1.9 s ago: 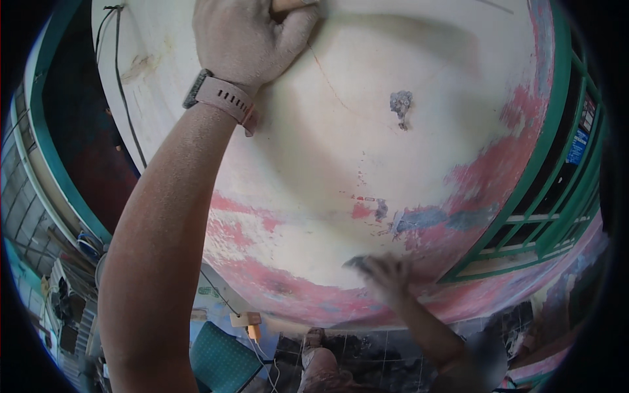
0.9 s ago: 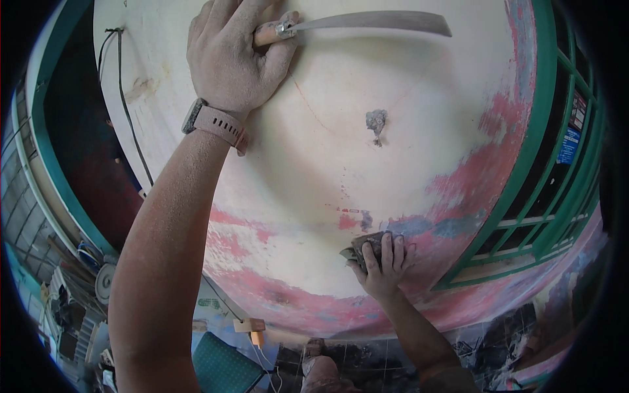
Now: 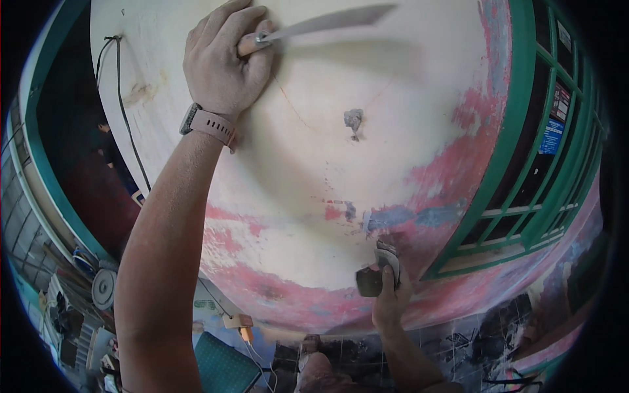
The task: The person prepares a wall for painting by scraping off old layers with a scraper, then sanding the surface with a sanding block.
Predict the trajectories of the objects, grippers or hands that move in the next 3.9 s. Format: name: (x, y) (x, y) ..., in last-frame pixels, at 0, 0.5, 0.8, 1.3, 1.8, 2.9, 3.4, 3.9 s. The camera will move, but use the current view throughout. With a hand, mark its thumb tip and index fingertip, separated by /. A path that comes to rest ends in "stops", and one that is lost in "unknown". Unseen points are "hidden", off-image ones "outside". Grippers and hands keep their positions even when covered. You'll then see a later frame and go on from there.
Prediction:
metal scraper with wooden handle: (307, 27) (287, 290) (321, 330) (322, 328) (347, 328) (338, 329) (317, 330) (316, 331)
dark worn sandpaper piece: (370, 282) (374, 329) (347, 356) (358, 355) (373, 354) (356, 353) (347, 359) (350, 363)
dusty rectangular sanding block: (387, 259) (391, 310) (364, 339) (371, 346) (387, 348) (372, 353) (377, 344) (380, 349)
left hand: (267, 28)/(265, 10) (336, 310)/(342, 309) (334, 348)/(343, 339) (343, 350)/(347, 340) (364, 357)/(366, 342) (361, 361)/(355, 348) (341, 359)/(340, 349) (337, 354)/(339, 352)
right hand: (386, 268)/(383, 257) (390, 316)/(385, 311) (366, 343)/(365, 334) (361, 364)/(363, 348) (368, 367)/(378, 347) (364, 359)/(365, 349) (388, 348)/(377, 343) (393, 347)/(374, 347)

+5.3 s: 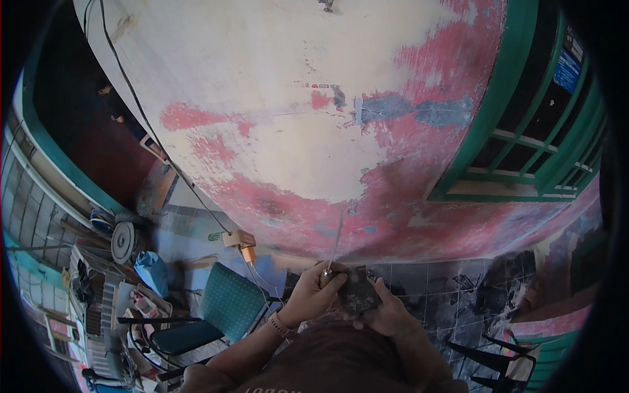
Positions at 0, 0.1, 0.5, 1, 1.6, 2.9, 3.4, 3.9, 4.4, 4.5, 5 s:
metal scraper with wooden handle: (336, 246) (343, 247) (362, 248) (348, 220) (310, 204) (353, 218) (319, 217) (308, 203) (302, 210) (300, 208) (295, 207)
dark worn sandpaper piece: (358, 292) (359, 292) (357, 293) (348, 257) (361, 199) (380, 190) (374, 197) (347, 219) (348, 225) (348, 229) (341, 221)
left hand: (342, 277)/(345, 273) (344, 280)/(346, 273) (355, 269)/(358, 260) (343, 262)/(346, 233) (305, 232)/(313, 223) (338, 244)/(345, 207) (335, 244)/(333, 208) (343, 230)/(334, 202) (328, 224)/(325, 200) (326, 225)/(325, 203) (321, 216)/(322, 208)
right hand: (380, 278)/(347, 282) (378, 280)/(346, 281) (376, 280)/(345, 272) (367, 236)/(332, 240) (382, 192)/(354, 187) (392, 201)/(374, 185) (385, 197)/(378, 179) (354, 218)/(350, 211) (359, 217)/(371, 208) (359, 219)/(374, 210) (335, 244)/(364, 192)

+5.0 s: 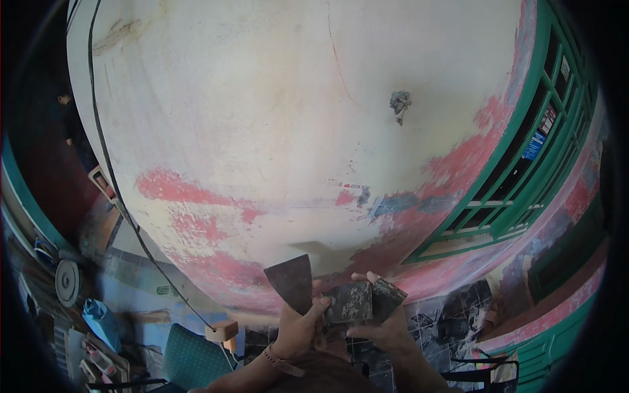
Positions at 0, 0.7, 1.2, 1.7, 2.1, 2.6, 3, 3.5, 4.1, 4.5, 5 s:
metal scraper with wooden handle: (295, 290) (341, 309) (327, 311) (345, 308) (315, 293) (307, 323) (308, 323) (329, 329) (332, 324) (328, 307) (328, 307)
dark worn sandpaper piece: (349, 303) (379, 275) (337, 286) (367, 287) (381, 292) (376, 292) (363, 290) (371, 285) (372, 284) (358, 286) (345, 290)
dusty rectangular sanding block: (387, 298) (414, 265) (362, 280) (392, 283) (412, 292) (404, 301) (390, 302) (397, 292) (390, 299) (366, 305) (353, 313)
left hand: (327, 299)/(320, 288) (332, 323)/(333, 289) (328, 315)/(320, 275) (338, 320)/(342, 283) (329, 306)/(333, 284) (333, 309)/(329, 301) (332, 308)/(328, 298) (349, 321)/(349, 298) (340, 334)/(349, 284) (341, 313)/(343, 275) (335, 308)/(328, 271)
right hand: (354, 326)/(369, 275) (396, 274)/(398, 251) (349, 293)/(352, 266) (377, 291)/(387, 264) (389, 296)/(405, 278) (379, 300)/(389, 287) (367, 303)/(384, 285) (370, 292)/(382, 274) (359, 297)/(382, 277) (340, 302)/(362, 278) (336, 311)/(346, 280)

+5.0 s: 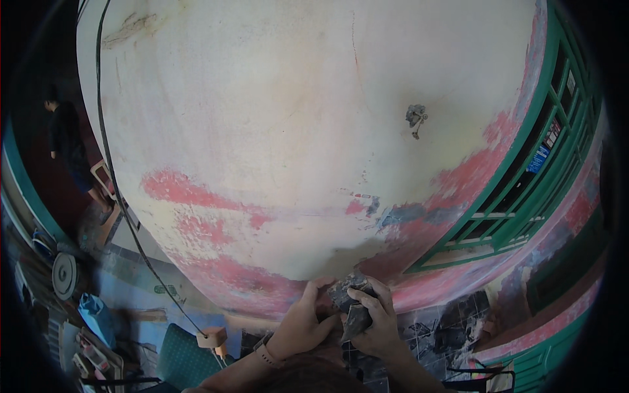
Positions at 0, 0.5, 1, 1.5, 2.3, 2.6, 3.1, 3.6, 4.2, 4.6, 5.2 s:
metal scraper with wooden handle: (331, 314) (336, 318) (345, 321) (349, 320) (350, 322) (347, 323) (343, 326) (342, 319) (346, 326) (355, 326) (338, 307)
dark worn sandpaper piece: (350, 298) (352, 296) (360, 295) (364, 297) (365, 296) (363, 299) (359, 305) (367, 296) (359, 302) (358, 292) (350, 293)
dusty rectangular sanding block: (357, 321) (369, 322) (383, 311) (398, 306) (403, 310) (407, 307) (405, 295) (418, 300) (403, 292) (395, 291) (394, 301)
left hand: (338, 315)/(333, 279) (347, 317)/(348, 286) (350, 313)/(357, 286) (356, 317)/(359, 292) (354, 315)/(359, 290) (349, 314)/(357, 289) (342, 318)/(352, 292) (340, 312)/(343, 288) (345, 318)/(349, 295) (357, 325)/(363, 304) (340, 304)/(344, 284)
right hand: (340, 318)/(352, 288) (351, 330)/(356, 298) (360, 316)/(367, 291) (365, 310)/(374, 296) (376, 304)/(381, 293) (378, 307)/(382, 296) (366, 312)/(376, 294) (382, 305)/(396, 288) (369, 305)/(373, 292) (365, 297)/(364, 288) (368, 300)/(377, 284)

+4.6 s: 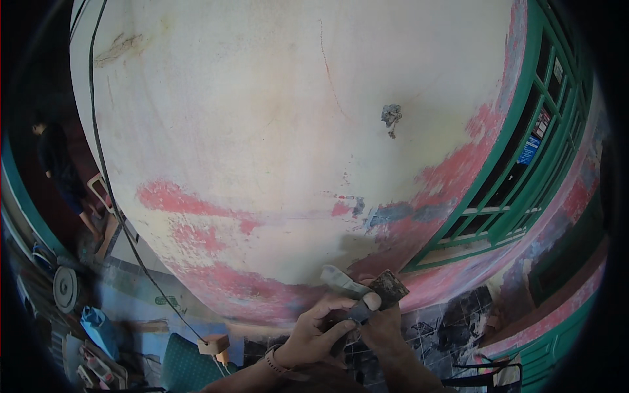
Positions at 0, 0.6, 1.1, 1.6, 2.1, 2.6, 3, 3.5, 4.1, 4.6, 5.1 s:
metal scraper with wooden handle: (349, 326) (331, 308) (310, 307) (282, 299) (296, 299) (300, 302) (294, 304) (298, 312) (275, 314) (247, 297) (235, 279)
dark worn sandpaper piece: (350, 293) (342, 294) (338, 292) (339, 288) (329, 285) (331, 293) (329, 297) (328, 311) (416, 264) (438, 138) (456, 122)
dusty rectangular sanding block: (387, 290) (386, 300) (392, 298) (391, 299) (361, 303) (368, 303) (378, 305) (352, 304) hidden hidden hidden
left hand: (351, 325)/(356, 304) (333, 305)/(336, 285) (328, 306)/(320, 274) (307, 297)/(299, 277) (317, 295)/(322, 290) (321, 299)/(317, 284) (320, 299)/(319, 290) (323, 307)/(322, 291) (290, 294)/(281, 287) (264, 285)/(264, 274) (252, 274)/(253, 264)
right hand: (357, 298)/(357, 288) (360, 300)/(369, 284) (356, 300)/(372, 287) (356, 296)/(371, 286) (326, 309)/(343, 288) (339, 302)/(354, 289) (359, 296)/(372, 275) (338, 331)/(345, 278) (441, 248)/(421, 220) (429, 144)/(460, 114) (436, 127)/(468, 101)

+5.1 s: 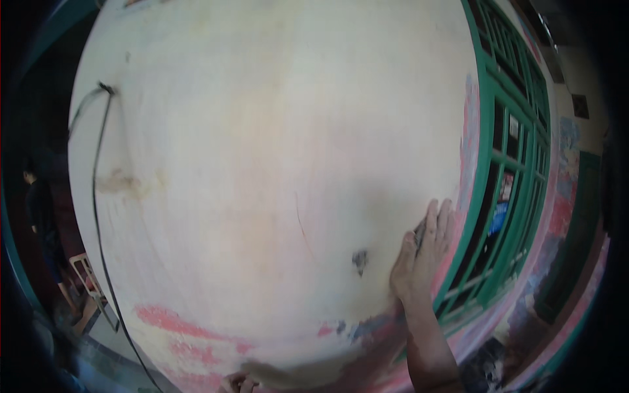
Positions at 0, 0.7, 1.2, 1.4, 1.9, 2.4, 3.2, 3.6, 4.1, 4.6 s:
metal scraper with wooden handle: (232, 386) (229, 379) (237, 392) outside (234, 391) (232, 378) (240, 374) (231, 387) (184, 254) (313, 87)
dark worn sandpaper piece: (421, 234) (420, 256) (415, 242) (355, 316) (384, 276) (383, 245) (416, 182) (403, 233) (396, 257) (386, 271)
left hand: (248, 382)/(247, 374) (252, 380)/(244, 358) outside/(252, 376) outside/(248, 376) outside/(247, 379) outside/(257, 371) (260, 390)/(259, 370) (228, 375)/(234, 360) (89, 173)/(143, 160) (305, 141)/(323, 110)
right hand: (403, 243)/(430, 212) (401, 262)/(429, 235) (386, 257)/(417, 225) (342, 317)/(347, 291) (379, 277)/(389, 250) (377, 256)/(368, 228) (402, 211)/(407, 175) (388, 250)/(390, 219) (375, 269)/(372, 241) (367, 285)/(365, 257)

